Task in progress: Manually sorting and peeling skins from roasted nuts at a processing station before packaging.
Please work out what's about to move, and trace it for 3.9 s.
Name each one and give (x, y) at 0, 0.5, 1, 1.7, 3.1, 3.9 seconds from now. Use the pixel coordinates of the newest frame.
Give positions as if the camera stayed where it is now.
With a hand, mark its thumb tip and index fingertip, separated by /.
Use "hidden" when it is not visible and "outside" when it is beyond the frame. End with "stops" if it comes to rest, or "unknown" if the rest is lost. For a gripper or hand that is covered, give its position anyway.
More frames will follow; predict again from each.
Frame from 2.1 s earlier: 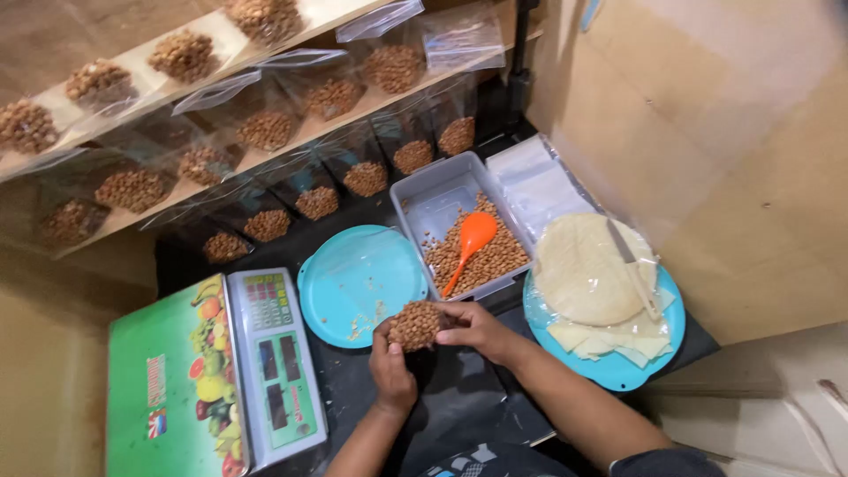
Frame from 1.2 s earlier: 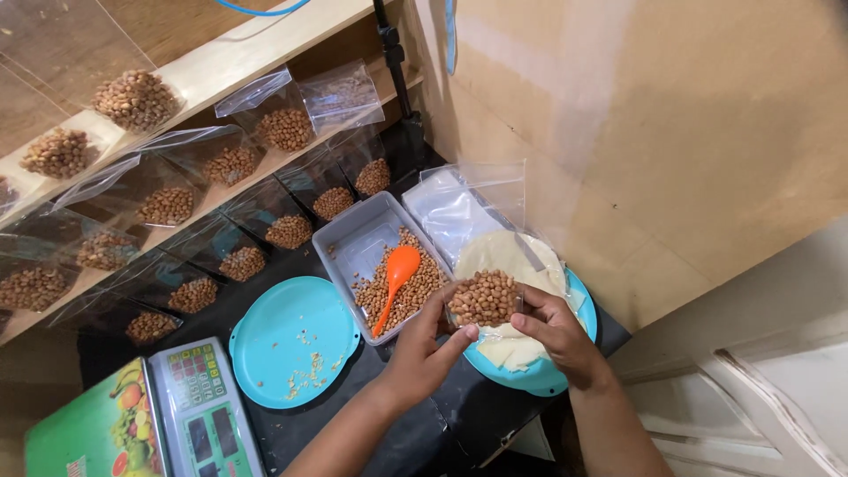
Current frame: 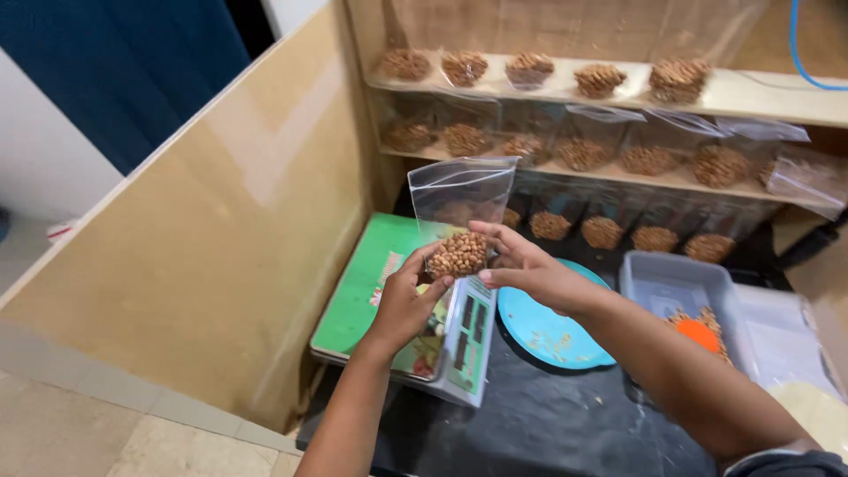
clear zip bag of peanuts: (458, 253) (411, 191) (415, 185) (415, 195) (415, 208) (415, 207)
left hand: (453, 279)/(444, 242) (405, 210)/(394, 187) (407, 200)/(398, 185) (396, 187)/(401, 185) (393, 189)/(384, 176) (394, 194)/(382, 175)
right hand: (484, 278)/(469, 225) (416, 211)/(423, 173) (416, 201)/(430, 163) (410, 206)/(427, 178) (421, 207)/(437, 178) (429, 211)/(430, 198)

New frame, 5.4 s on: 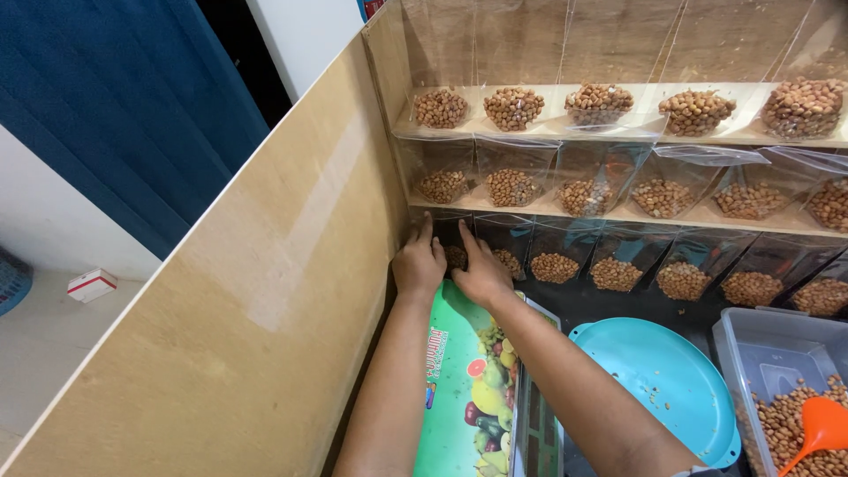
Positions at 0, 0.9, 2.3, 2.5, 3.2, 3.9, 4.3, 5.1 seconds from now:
left hand: (435, 239)/(426, 209) (442, 247)/(431, 211) (441, 258)/(416, 243) (441, 257)/(417, 243) (444, 256)/(422, 249) (444, 252)/(416, 236) (444, 252)/(420, 235) (443, 235)/(440, 238)
right hand: (456, 275)/(464, 219) (456, 276)/(464, 219) (449, 275)/(474, 236) (449, 274)/(473, 234) (451, 274)/(471, 234) (454, 276)/(474, 235) (453, 274)/(471, 238) (500, 278)/(495, 266)

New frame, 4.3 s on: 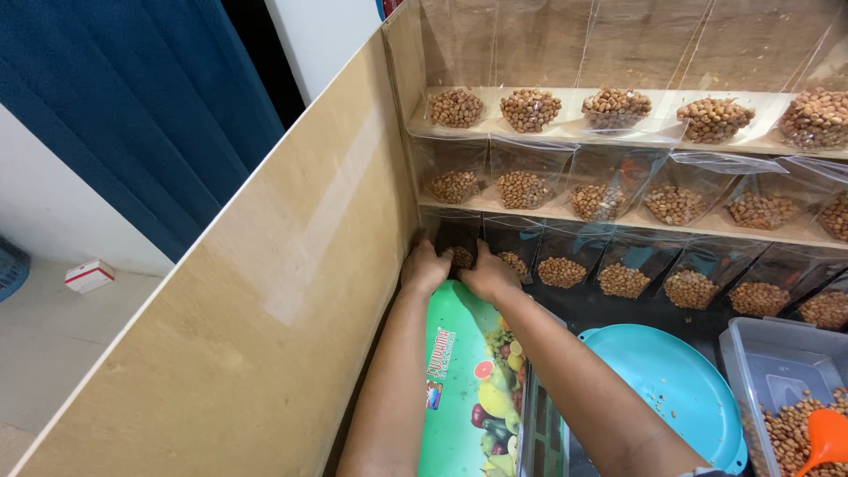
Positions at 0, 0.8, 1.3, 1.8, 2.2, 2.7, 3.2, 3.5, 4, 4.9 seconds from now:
left hand: (451, 251)/(426, 233) (451, 234)/(448, 236) (700, 436)/(727, 389) outside outside outside outside outside outside outside
right hand: (460, 273)/(479, 238) (510, 279)/(504, 266) outside outside outside outside outside outside outside outside

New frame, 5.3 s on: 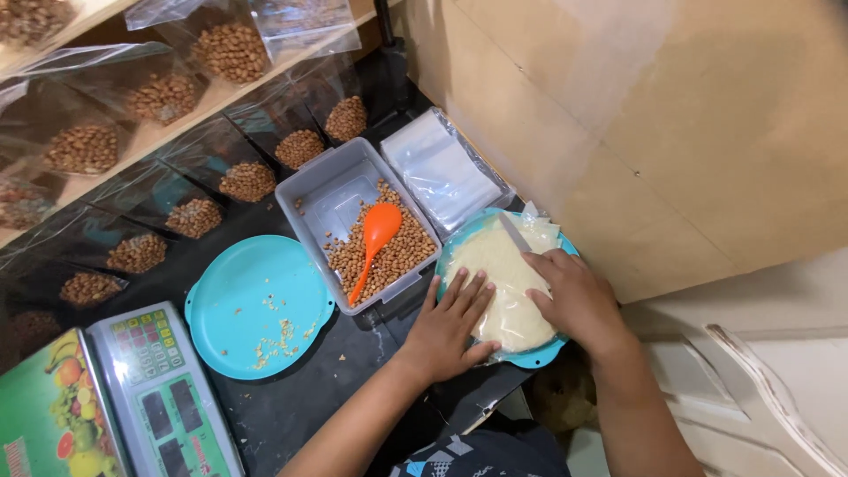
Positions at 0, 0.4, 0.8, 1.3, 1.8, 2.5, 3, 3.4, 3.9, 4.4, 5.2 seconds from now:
orange plastic spoon: (378, 236) (378, 236) (378, 236) (371, 234) (360, 227) (425, 191) (447, 192) (444, 197) (431, 245) (418, 227) (375, 232)
left hand: (496, 346)/(488, 286) (471, 367)/(470, 313) (333, 367)/(319, 343) (223, 397)/(193, 386) (215, 387)/(195, 376) (295, 348)/(277, 327) (331, 337)/(316, 310) (367, 344)/(354, 309) (363, 342)/(349, 313) (366, 348)/(355, 320) (361, 352)/(351, 325)
right hand: (530, 293)/(527, 256) (529, 297)/(527, 258) (457, 283)/(454, 249) (337, 304)/(334, 287) (349, 277)/(369, 268) (477, 227)/(475, 213) (484, 230)/(488, 215) (479, 237)/(479, 220) (471, 272)/(484, 264) (437, 258)/(437, 233) (390, 252)/(394, 234)

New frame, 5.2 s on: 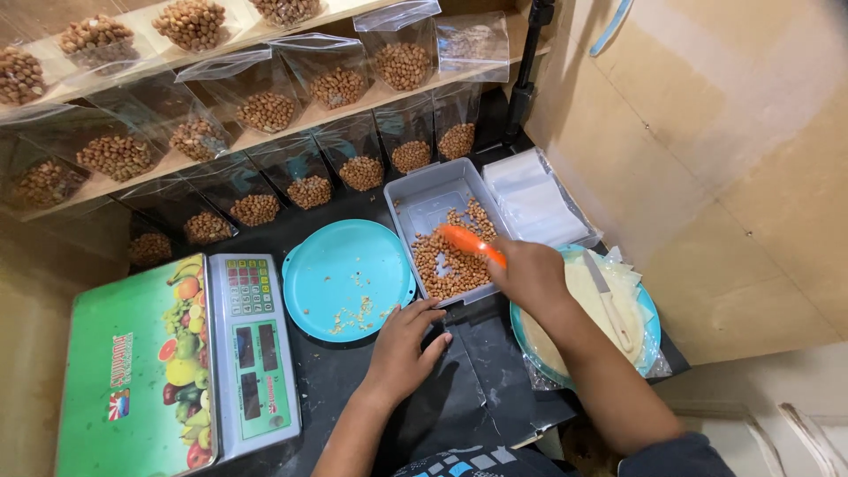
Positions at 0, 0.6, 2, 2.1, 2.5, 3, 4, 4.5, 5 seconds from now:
orange plastic spoon: (468, 241) (568, 224) (554, 265) stops
left hand: (448, 340)/(442, 314) (448, 342)/(444, 315) (323, 319)/(313, 306) (323, 318)/(313, 306) (337, 313)/(328, 299) (345, 311)/(340, 301) (346, 310)/(346, 311) stops
right hand: (490, 259)/(495, 245) (596, 257)/(604, 242) (364, 283)/(361, 281) (364, 283)/(364, 282) (363, 298)/(361, 281) (353, 318)/(354, 313) (351, 310)/(353, 302) stops

